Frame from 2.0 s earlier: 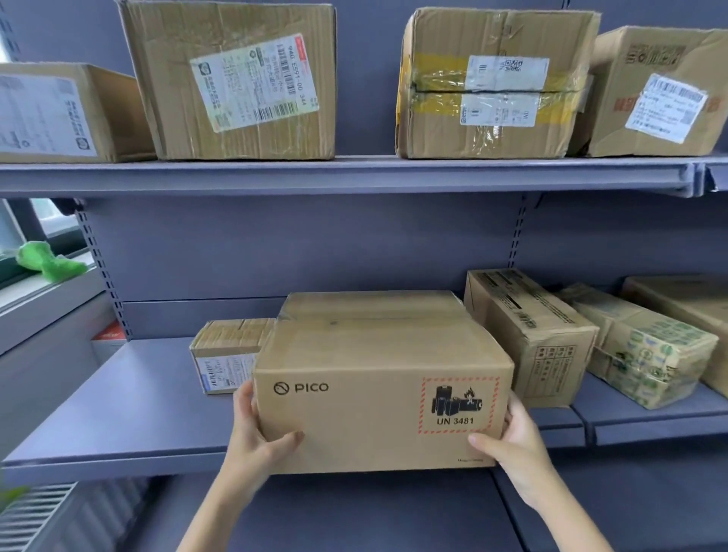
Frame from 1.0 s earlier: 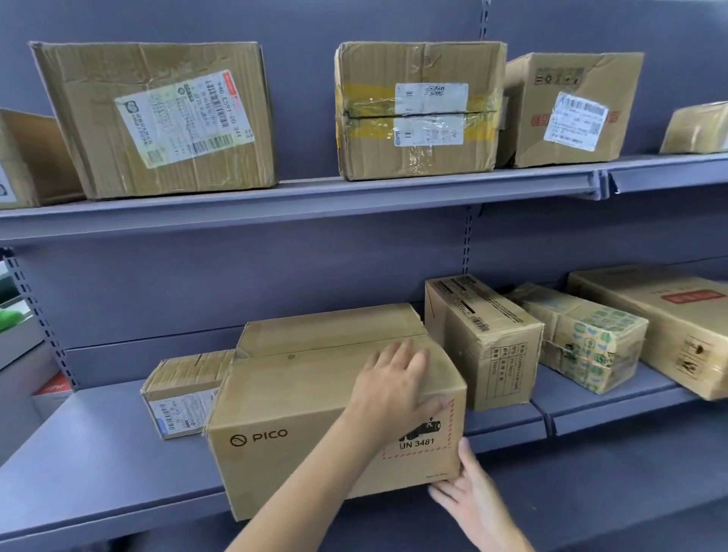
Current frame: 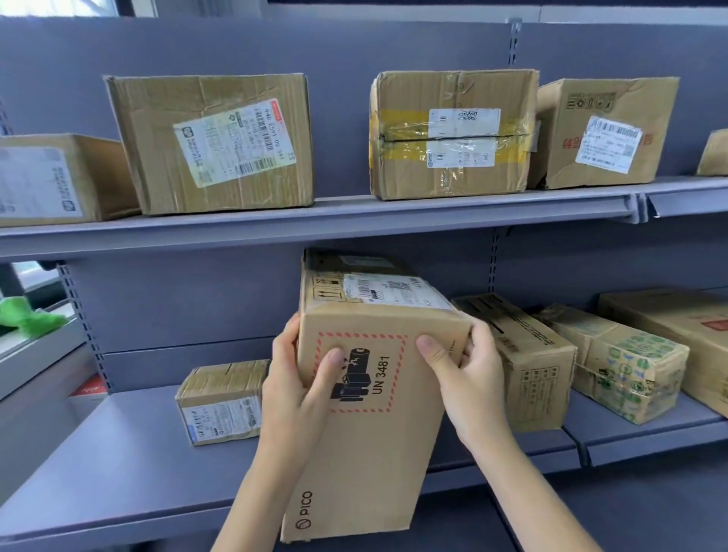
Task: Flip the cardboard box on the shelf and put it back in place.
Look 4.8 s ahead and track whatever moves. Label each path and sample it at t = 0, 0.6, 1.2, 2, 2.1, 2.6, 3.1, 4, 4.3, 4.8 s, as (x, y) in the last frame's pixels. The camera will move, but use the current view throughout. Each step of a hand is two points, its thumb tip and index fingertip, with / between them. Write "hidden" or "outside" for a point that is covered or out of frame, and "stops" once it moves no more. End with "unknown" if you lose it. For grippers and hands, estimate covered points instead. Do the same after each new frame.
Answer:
large PICO cardboard box: (375, 393) (347, 400) (342, 383) (366, 352) (370, 345) (371, 353) (363, 380) stops
left hand: (345, 343)/(319, 319) (276, 270)/(261, 271) (292, 309)/(264, 268) (313, 351)/(289, 270) (309, 351)/(295, 273) (313, 395)/(293, 302) (343, 405)/(299, 343) (338, 491)/(291, 474) (342, 491)/(316, 504) (354, 487)/(350, 480)
right hand: (420, 339)/(442, 311) (398, 307)/(421, 279) (388, 306)/(411, 282) (419, 386)/(451, 338) (420, 398)/(452, 348) (422, 449)/(454, 382) (399, 463)/(426, 412) (377, 399)/(407, 324) (349, 390)/(347, 320) (373, 387)/(376, 326)

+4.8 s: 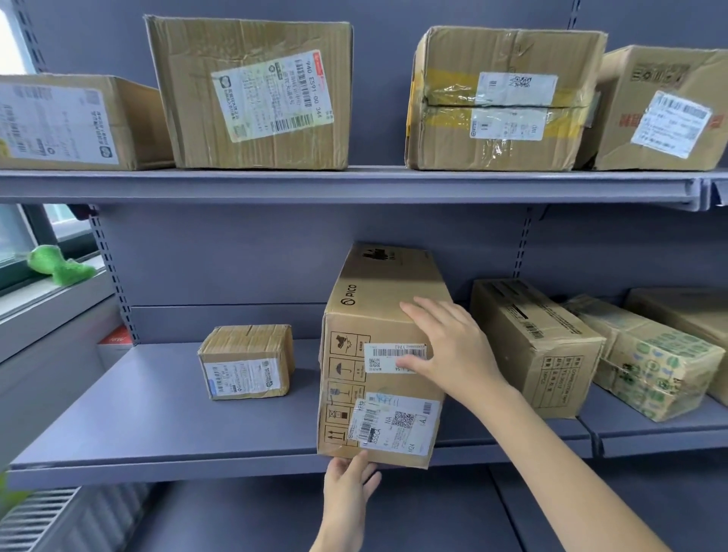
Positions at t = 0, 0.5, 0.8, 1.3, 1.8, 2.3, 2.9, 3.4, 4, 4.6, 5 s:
large PICO cardboard box: (384, 355) (404, 363) (384, 365) stops
narrow cardboard box with handwriting: (537, 347) (537, 347) (537, 347) (537, 347) (537, 347) (537, 347) (537, 347) (537, 347) (537, 347) (538, 347) (572, 365)
left hand: (365, 453)/(362, 446) (349, 377)/(316, 340) (337, 404)/(305, 372) (347, 402)/(333, 345) (354, 404)/(342, 350) (346, 418)/(329, 360) (396, 550)/(369, 470) (545, 498)/(517, 423) (627, 419)/(594, 363) (555, 373)/(499, 349) (593, 404)/(576, 382)
right hand: (395, 358)/(402, 299) (446, 407)/(475, 374) (430, 426)/(457, 388) (408, 395)/(429, 326) (422, 390)/(438, 329) (468, 403)/(479, 350) outside/(575, 472) (673, 513)/(670, 431) (700, 439)/(690, 383) (570, 383)/(575, 357) (610, 398)/(610, 365)

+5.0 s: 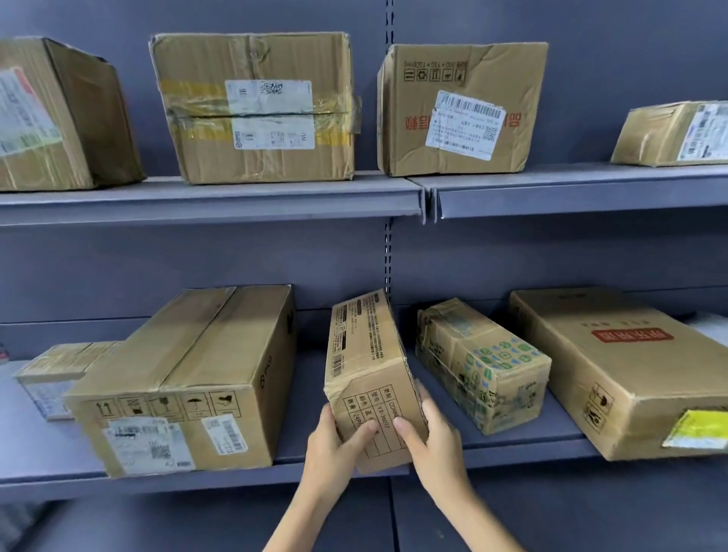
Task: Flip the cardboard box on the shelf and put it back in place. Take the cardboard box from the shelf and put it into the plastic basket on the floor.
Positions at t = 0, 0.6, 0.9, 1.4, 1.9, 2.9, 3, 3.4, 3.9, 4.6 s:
narrow cardboard box with handwriting: (371, 381) (388, 407) (386, 400) (362, 406) (385, 400) (392, 466) (391, 468) (385, 505) outside outside
left hand: (373, 424)/(359, 401) (375, 426)/(330, 383) (468, 410)/(399, 383) (360, 466)/(320, 401) (360, 520)/(339, 454) (341, 506)/(335, 471) (337, 496)/(336, 468) (351, 503)/(344, 471) outside outside
right hand: (396, 416)/(409, 380) (417, 475)/(440, 445) (433, 460)/(414, 470) (400, 475)/(394, 473) (432, 491)/(463, 448) (437, 514)/(455, 465) (448, 492)/(456, 462) (412, 518)/(423, 483) outside outside

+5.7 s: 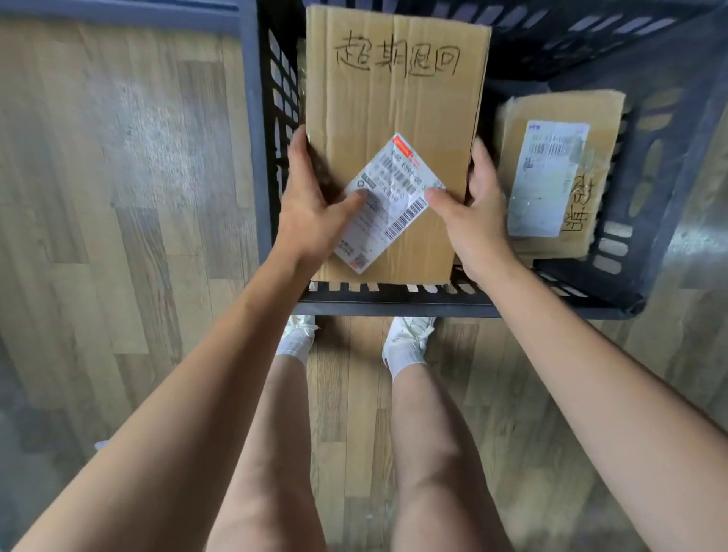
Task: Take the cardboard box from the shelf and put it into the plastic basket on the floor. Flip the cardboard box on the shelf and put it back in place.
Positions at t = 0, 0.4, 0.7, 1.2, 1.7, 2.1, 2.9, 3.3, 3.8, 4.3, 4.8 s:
narrow cardboard box with handwriting: (390, 148) (389, 143) (387, 148) (383, 154) (400, 181) (400, 181) hidden hidden hidden hidden hidden
left hand: (366, 189)/(307, 126) (364, 185)/(311, 119) (364, 194)/(311, 136) (364, 199)/(298, 133) (366, 213)/(307, 91) unknown
right hand: (423, 189)/(465, 138) (423, 184)/(461, 136) (425, 184)/(465, 134) (422, 197)/(465, 141) (442, 217)/(508, 120) unknown

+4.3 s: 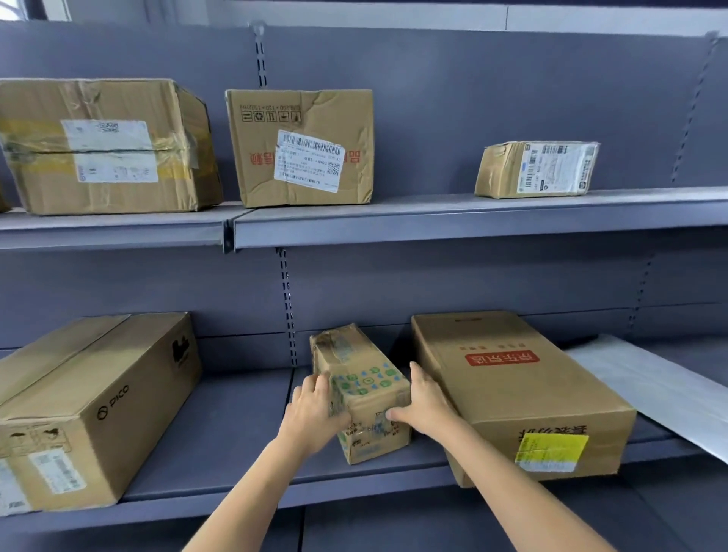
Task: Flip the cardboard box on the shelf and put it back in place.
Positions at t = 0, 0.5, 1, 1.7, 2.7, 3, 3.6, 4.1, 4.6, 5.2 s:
small box with green patterned tape: (361, 393) (344, 408) (323, 463) (306, 462) (319, 437) (298, 446) (320, 442) (332, 440) (282, 457) (267, 441)
left hand: (348, 408)/(329, 368) (331, 433)/(328, 396) (294, 506)/(290, 461) (269, 498)/(269, 479) (241, 494)/(279, 490) (256, 544)/(270, 506) (251, 529)/(249, 489) (307, 546)/(305, 496) (231, 504)/(245, 488) (225, 458)/(227, 439)
right hand: (384, 411)/(412, 356) (349, 431)/(370, 386) (323, 522)/(352, 453) (342, 508)/(336, 509) outside/(331, 492) outside/(332, 480) outside/(338, 500) (326, 551)/(345, 500) (272, 527)/(286, 481) (253, 462)/(292, 408)

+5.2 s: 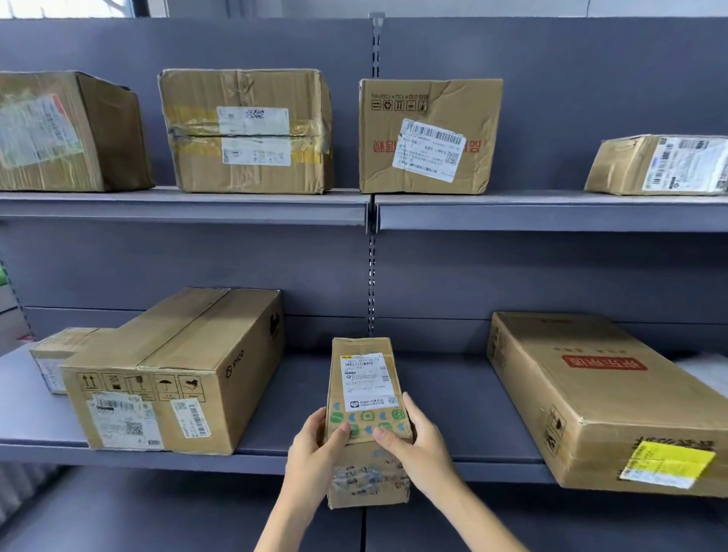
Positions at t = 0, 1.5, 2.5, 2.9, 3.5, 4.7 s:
small box with green patterned tape: (367, 415) (348, 363) stops
flat box with red logo and yellow label: (614, 398) (614, 398) (614, 398) (614, 398) (594, 403) (561, 417)
left hand: (346, 424)/(343, 408) (324, 358)/(327, 347) (470, 423)/(430, 375) (625, 427)/(561, 380) (652, 417)/(594, 406) (530, 451)/(521, 430)
right hand: (370, 431)/(397, 387) (347, 363)/(353, 343) (534, 425)/(532, 386) outside (709, 437)/(710, 419) (724, 482)/(721, 432)

